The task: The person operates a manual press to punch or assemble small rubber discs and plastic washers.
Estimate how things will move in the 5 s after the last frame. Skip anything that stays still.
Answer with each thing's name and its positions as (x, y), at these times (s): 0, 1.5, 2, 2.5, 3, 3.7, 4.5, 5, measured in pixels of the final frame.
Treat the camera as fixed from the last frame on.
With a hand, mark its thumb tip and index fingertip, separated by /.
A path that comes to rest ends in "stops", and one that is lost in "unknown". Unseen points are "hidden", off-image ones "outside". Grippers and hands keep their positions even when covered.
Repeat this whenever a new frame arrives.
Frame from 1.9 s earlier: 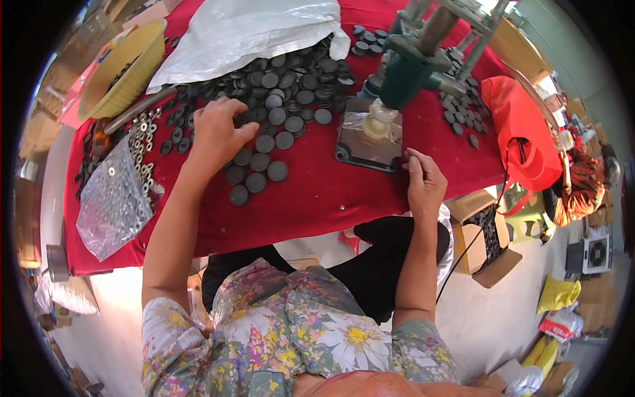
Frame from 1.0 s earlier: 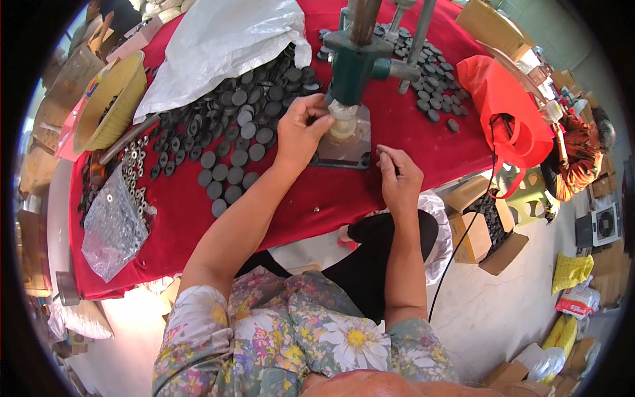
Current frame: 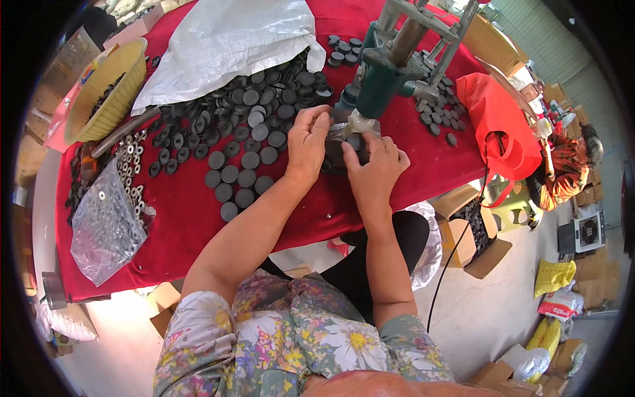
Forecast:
metal press lever with red knob: (454, 42) (472, 49) (416, 147) (471, 85) (481, 86) (485, 122) (471, 91) (464, 97)
dark gray rubber disc: (353, 142) (365, 135) (374, 136) (388, 139) stops
dark gray rubber disc: (264, 185) (264, 185) (264, 185) (265, 185) (324, 136) (360, 133) stops
left hand: (323, 114)/(329, 109) (375, 146)/(368, 122) (330, 118)/(327, 81) (271, 196)/(265, 173) (328, 150)/(323, 127) (333, 138)/(322, 107) (273, 164)/(261, 146) (240, 183)/(231, 168)
right hand: (344, 148)/(363, 135) outside (454, 218)/(443, 204) (536, 49)/(516, 39) (557, 52)/(528, 36) (516, 114)/(501, 103) (529, 70)/(523, 57) (581, 92)/(532, 74)

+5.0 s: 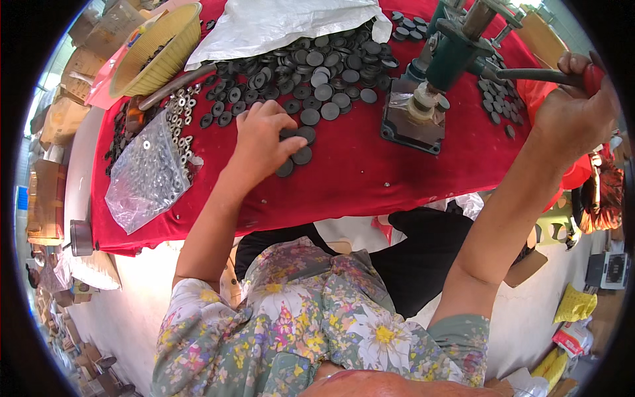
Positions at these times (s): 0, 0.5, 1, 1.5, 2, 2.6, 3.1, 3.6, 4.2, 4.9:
metal press lever with red knob: (536, 74) (537, 74) (547, 79) (534, 91) (525, 99) (538, 81) (541, 84) (511, 114) (538, 62) (539, 61)
dark gray rubber disc: (302, 155) (317, 144) (402, 102) (418, 106) (448, 102) stops
dark gray rubber disc: hidden hidden hidden hidden (285, 159) (391, 106) (406, 102) (431, 104) stops
dark gray rubber disc: hidden hidden hidden hidden hidden hidden hidden (283, 165) (329, 150) (415, 96)
left hand: (296, 141)/(289, 126) (317, 159)/(310, 137) (398, 115)/(390, 95) (403, 112)/(395, 89) (295, 171)/(292, 148) (390, 122)/(382, 102) (412, 113)/(402, 87) (283, 169)/(277, 147) (324, 163)/(320, 140) (421, 114)/(408, 89)

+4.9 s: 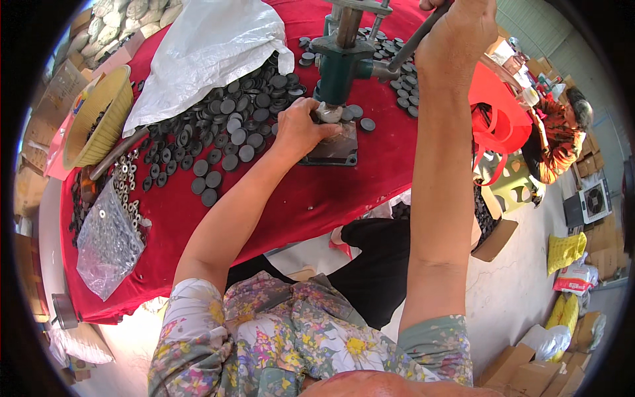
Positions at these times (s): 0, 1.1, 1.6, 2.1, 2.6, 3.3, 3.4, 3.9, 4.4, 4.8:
metal press lever with red knob: (417, 38) (405, 41) (402, 42) (404, 44) (411, 38) (405, 40) (405, 41) (414, 56) (413, 70) (410, 43)
dark gray rubber disc: (208, 197) (203, 208) (304, 143) (311, 123) (324, 123) (319, 121) (317, 122) (312, 125) (330, 123) (330, 123)
dark gray rubber disc: hidden hidden (213, 180) (213, 180) (213, 180) (213, 180) (213, 180) (213, 180) (200, 186) (230, 168)
left hand: (334, 131)/(318, 111) (217, 209)/(199, 199) (305, 156)/(291, 141) (316, 132)/(301, 118) (340, 132)/(313, 109) (336, 128)/(316, 111) (334, 130)/(316, 113) (328, 136)/(311, 115) (209, 191)/(200, 174) (235, 180)/(223, 165)
right hand: outside outside outside outside outside outside outside (483, 32)/(452, 29) (480, 68)/(470, 48) outside

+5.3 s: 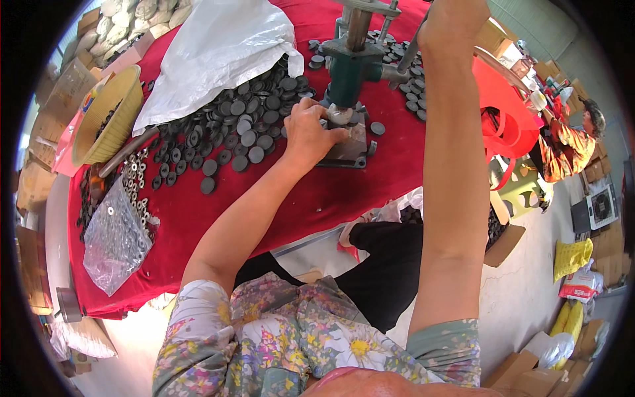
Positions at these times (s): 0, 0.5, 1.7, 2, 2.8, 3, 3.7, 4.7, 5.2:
metal press lever with red knob: (412, 50) (411, 73) (412, 42) (409, 47) (409, 81) (424, 42) (407, 46) (399, 84) (426, 40)
dark gray rubber disc: (207, 185) (207, 185) (323, 133) (333, 122) (334, 126) (334, 126) (334, 126) hidden hidden
dark gray rubber disc: (209, 167) (209, 167) (209, 167) (209, 167) (206, 167) (209, 171) (312, 128) (337, 124) (337, 124)
dark gray rubber disc: hidden hidden (239, 163) (239, 163) (239, 163) (239, 163) hidden hidden (212, 167)
left hand: (341, 135)/(327, 119) (303, 137)/(292, 120) (327, 146)/(314, 131) (344, 134)/(328, 118) (214, 173)/(206, 157) (223, 178)/(212, 161) (318, 138)/(306, 122) (222, 171)/(214, 158) (218, 181)/(203, 168)
right hand: outside (469, 83)/(458, 76) outside outside (495, 90)/(469, 64) outside outside (485, 117)/(460, 94) outside

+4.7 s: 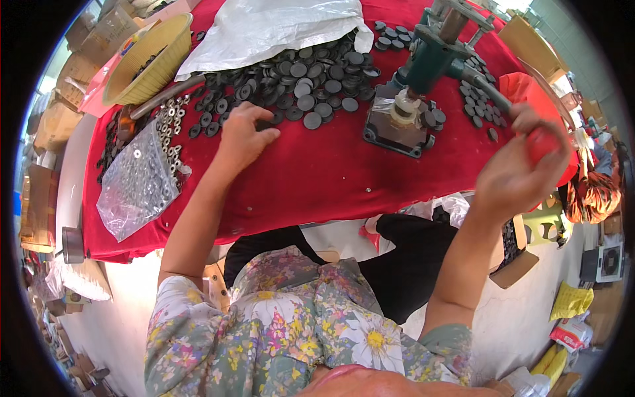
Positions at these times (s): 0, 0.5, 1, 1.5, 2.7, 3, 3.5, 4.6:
metal press lever with red knob: (491, 91) (503, 54) (496, 57) (496, 58) (501, 45) (499, 37) stops
dark gray rubber disc: hidden (262, 125) (370, 115) (395, 108) hidden hidden hidden hidden
left hand: (272, 131)/(266, 116) (265, 140)/(251, 124) (371, 129)/(360, 109) (404, 124)/(393, 102) (314, 175)/(320, 175) (307, 179)/(313, 178) stops

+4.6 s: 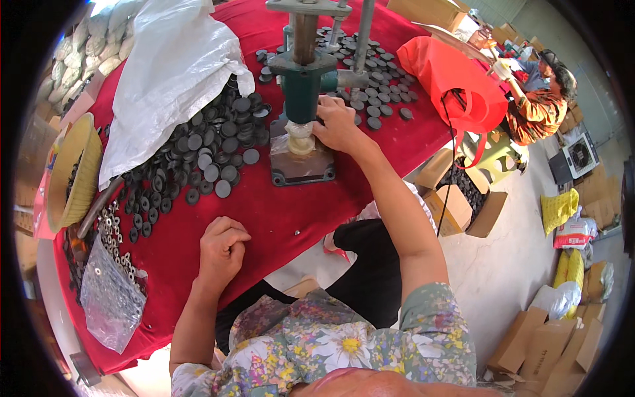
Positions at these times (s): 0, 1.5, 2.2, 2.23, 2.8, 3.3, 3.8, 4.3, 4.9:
dark gray rubber disc: (223, 189) (223, 189) (223, 189) (223, 189) (223, 189) (223, 189) (223, 189) (224, 201) (225, 215)
left hand: (239, 241)/(245, 240) (239, 242)/(245, 240) (241, 244)/(246, 243) (242, 244)/(247, 242) (240, 245)/(245, 243) (246, 245)/(251, 241) (252, 226)/(227, 200) (259, 227)/(236, 208) (254, 226)/(237, 214)
right hand: (305, 127)/(303, 110) (370, 108)/(380, 91) (339, 91)/(332, 88) (344, 91)/(336, 88) (359, 96)/(351, 94) (359, 154)/(353, 147) (259, 133)/(258, 120) (239, 158)/(232, 138) (232, 178)/(226, 165)

